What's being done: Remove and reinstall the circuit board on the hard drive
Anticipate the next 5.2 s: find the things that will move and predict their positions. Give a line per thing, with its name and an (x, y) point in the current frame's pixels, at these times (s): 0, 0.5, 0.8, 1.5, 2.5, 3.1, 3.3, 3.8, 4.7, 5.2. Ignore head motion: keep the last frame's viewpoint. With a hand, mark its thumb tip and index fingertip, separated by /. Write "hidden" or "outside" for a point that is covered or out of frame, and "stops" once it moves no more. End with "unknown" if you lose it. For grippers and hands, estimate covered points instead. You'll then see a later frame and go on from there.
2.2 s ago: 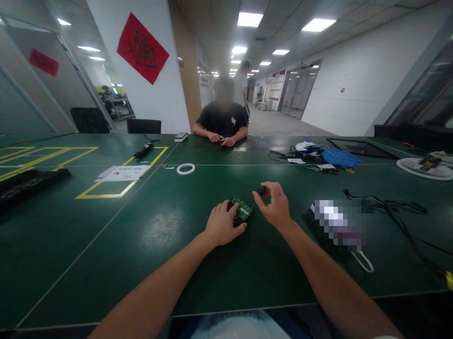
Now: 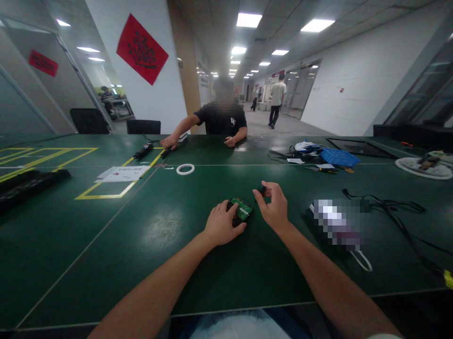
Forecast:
small screwdriver with dark green handle: (261, 192) (257, 193) (269, 189) (276, 195) (256, 205) (266, 193) (267, 187) (267, 187) (254, 192) (252, 192)
left hand: (245, 224)/(238, 203) (245, 223)/(238, 203) (245, 224)/(238, 203) (245, 223)/(238, 204) (243, 231)/(243, 207) (240, 236)/(246, 211) (241, 233)/(246, 211) (241, 225)/(242, 206) stops
right hand: (256, 192)/(262, 182) (250, 191)/(258, 181) (263, 186)/(267, 181) (274, 195)/(276, 193) (252, 210)/(250, 208) (261, 190)/(259, 189) (265, 185)/(266, 176) (262, 191)/(270, 174) (250, 197)/(255, 178) (250, 197)/(252, 179)

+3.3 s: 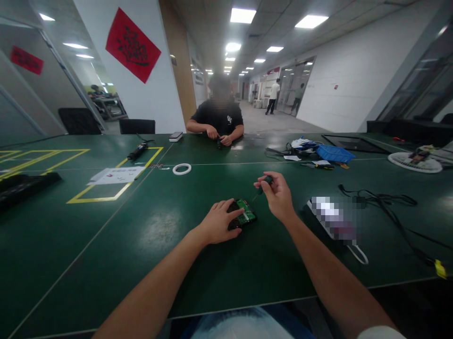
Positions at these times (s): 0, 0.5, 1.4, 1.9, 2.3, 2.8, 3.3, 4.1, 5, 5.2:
small screwdriver with dark green handle: (265, 185) (265, 184) (252, 190) (249, 190) (254, 186) (255, 189) (255, 184) stops
right hand: (263, 183)/(263, 174) (260, 189)/(267, 171) (248, 195)/(253, 176) (248, 195)/(250, 177) (251, 191)/(260, 175) (251, 191)/(257, 178) (254, 189)/(258, 178) (254, 189)/(258, 179) (251, 186)/(255, 176) (249, 187)/(254, 177)

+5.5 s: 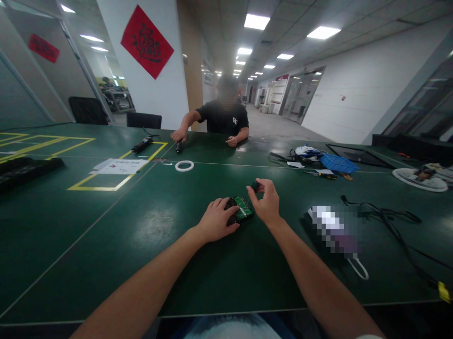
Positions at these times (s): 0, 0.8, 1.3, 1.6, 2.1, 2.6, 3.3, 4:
black hard drive: (238, 211) (238, 211) (238, 211) (239, 210) (238, 207) (255, 204) (297, 196) (332, 193)
green circuit board: (243, 208) (243, 208) (243, 208) (243, 207) (242, 204) (260, 194) (304, 183) (328, 182)
small screwdriver with dark green handle: (254, 187) (255, 187) (260, 190) (271, 190) (264, 225) (266, 227) (270, 231) (255, 226)
left hand: (238, 226)/(240, 208) (238, 225)/(240, 208) (238, 224)/(238, 205) (241, 222)/(235, 195) (243, 218)/(233, 194) (264, 205)/(246, 191) (263, 226)/(262, 210) (261, 243)/(261, 224)
right hand: (251, 189)/(258, 180) (253, 191)/(258, 181) (254, 190)/(258, 185) (264, 189)/(269, 187) (263, 228)/(262, 222) (268, 199)/(246, 193) (322, 184)/(289, 184) (339, 180)/(328, 188)

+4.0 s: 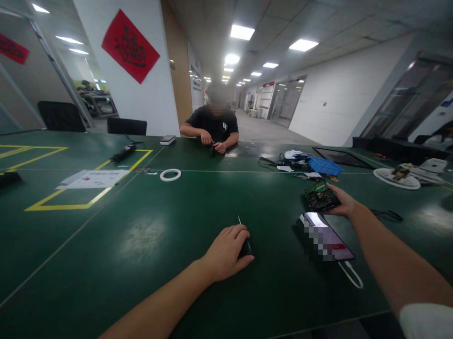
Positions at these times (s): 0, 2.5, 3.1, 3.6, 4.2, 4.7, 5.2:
black hard drive: (321, 199) hidden (229, 227) stops
green circuit board: (316, 189) (289, 200) (289, 200) (295, 185) (298, 176) (291, 186) (283, 192)
small screwdriver with dark green handle: (246, 242) (222, 226) (204, 222) (203, 214) (201, 215) (203, 215) (201, 219)
left hand: (253, 261)/(253, 239) (235, 240)/(235, 234) (221, 230)/(213, 221) (204, 219)/(210, 209) (205, 216)/(207, 209) (205, 217)/(208, 209) (205, 219)/(211, 211)

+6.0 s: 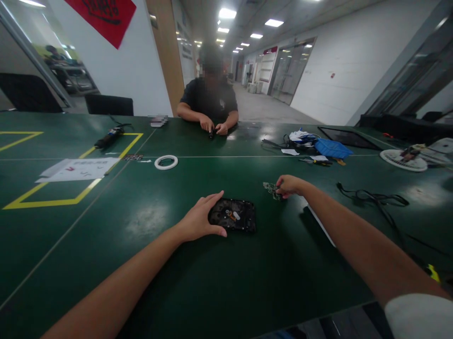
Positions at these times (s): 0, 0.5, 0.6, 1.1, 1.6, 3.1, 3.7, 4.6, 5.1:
black hard drive: (232, 215) (228, 218) (226, 219) (220, 217) (215, 208) (215, 209) (211, 213) (218, 209) (218, 209)
green circuit board: (273, 190) (267, 190) (269, 192) (265, 183) (222, 219) (220, 221) (225, 228) (225, 219) (226, 219)
small screwdriver with dark green handle: hidden hidden hidden hidden hidden hidden (233, 212) (271, 194) (271, 195)
left hand: (226, 233)/(224, 191) (222, 239)/(215, 200) (221, 240)/(214, 201) (212, 234)/(207, 196) (205, 217)/(202, 195) (206, 214)/(202, 197) (217, 234)/(224, 216) (216, 228)/(232, 221) (221, 228)/(225, 220)
right hand: (272, 191)/(276, 187) (274, 190)/(274, 187) (277, 191)/(277, 188) (271, 187)/(270, 181) (235, 221)/(229, 220) (221, 245)/(217, 216) (235, 222)/(229, 218) (268, 195)/(271, 195) (269, 196)/(272, 197)

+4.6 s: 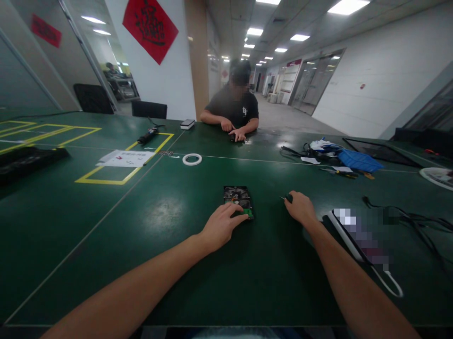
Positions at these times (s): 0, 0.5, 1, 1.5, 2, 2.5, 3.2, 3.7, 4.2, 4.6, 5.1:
small screwdriver with dark green handle: (288, 198) (288, 198) (279, 200) (254, 213) (279, 194) (273, 193) (267, 193) (267, 194) (261, 193) (269, 192) (265, 194)
left hand: (234, 219)/(250, 215) (239, 220)/(243, 214) (241, 220)/(247, 213) (241, 219)/(247, 215) (240, 219)/(247, 214) (240, 219)/(246, 214) (241, 219)/(247, 214) (241, 220)/(247, 215) (241, 219)/(247, 215) (234, 221)/(234, 210) (229, 222)/(230, 204)
right hand: (285, 198)/(288, 199) (286, 199)/(289, 201) (273, 198)/(274, 200) (254, 215)/(252, 211) (271, 196)/(269, 192) (267, 197)/(269, 185) (262, 196)/(270, 185) (262, 196)/(269, 185) (261, 198)/(264, 183) (264, 195)/(269, 184) (262, 198)/(267, 186)

